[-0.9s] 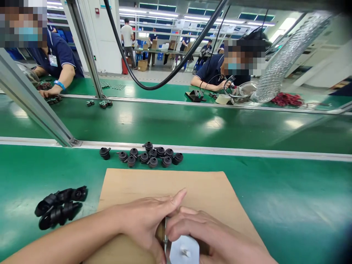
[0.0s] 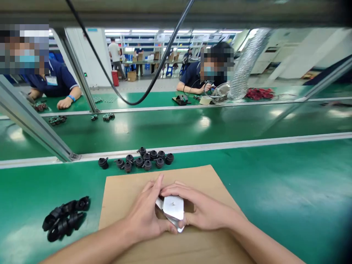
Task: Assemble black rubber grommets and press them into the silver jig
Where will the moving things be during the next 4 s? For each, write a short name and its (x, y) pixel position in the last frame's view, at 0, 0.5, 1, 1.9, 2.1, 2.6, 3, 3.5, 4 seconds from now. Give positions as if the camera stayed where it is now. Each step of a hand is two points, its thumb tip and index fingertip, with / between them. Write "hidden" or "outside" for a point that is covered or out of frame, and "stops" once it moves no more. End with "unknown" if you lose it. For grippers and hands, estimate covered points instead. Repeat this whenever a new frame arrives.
silver slotted jig plate: (168, 216) (165, 200) (165, 200) (172, 198) (171, 200) (170, 201) (170, 201) (166, 192) (162, 193)
silver square press block: (174, 206) (180, 172) hidden hidden (192, 170) (192, 170) (192, 170) (188, 172) (175, 191)
long black rubber grommet: hidden (163, 194) (178, 235) (187, 224) stops
black rubber grommet: (169, 158) (169, 158) (170, 157) (178, 185) (177, 195) (174, 190) (172, 190) (166, 189) hidden
left hand: (179, 231)/(161, 171) (161, 198)/(154, 170) (186, 249)/(207, 245) (160, 203)/(160, 177) (160, 202)/(159, 176) (161, 199)/(158, 175) (161, 197)/(157, 175) (155, 195)/(158, 175) (156, 199)/(161, 176)
right hand: (175, 227)/(161, 195) (180, 186)/(177, 162) (174, 165)/(168, 151) (179, 174)/(176, 171) (176, 184)/(172, 181) (172, 197)/(168, 185) (171, 197)/(167, 182) (191, 180)/(182, 165) (182, 199)/(169, 183)

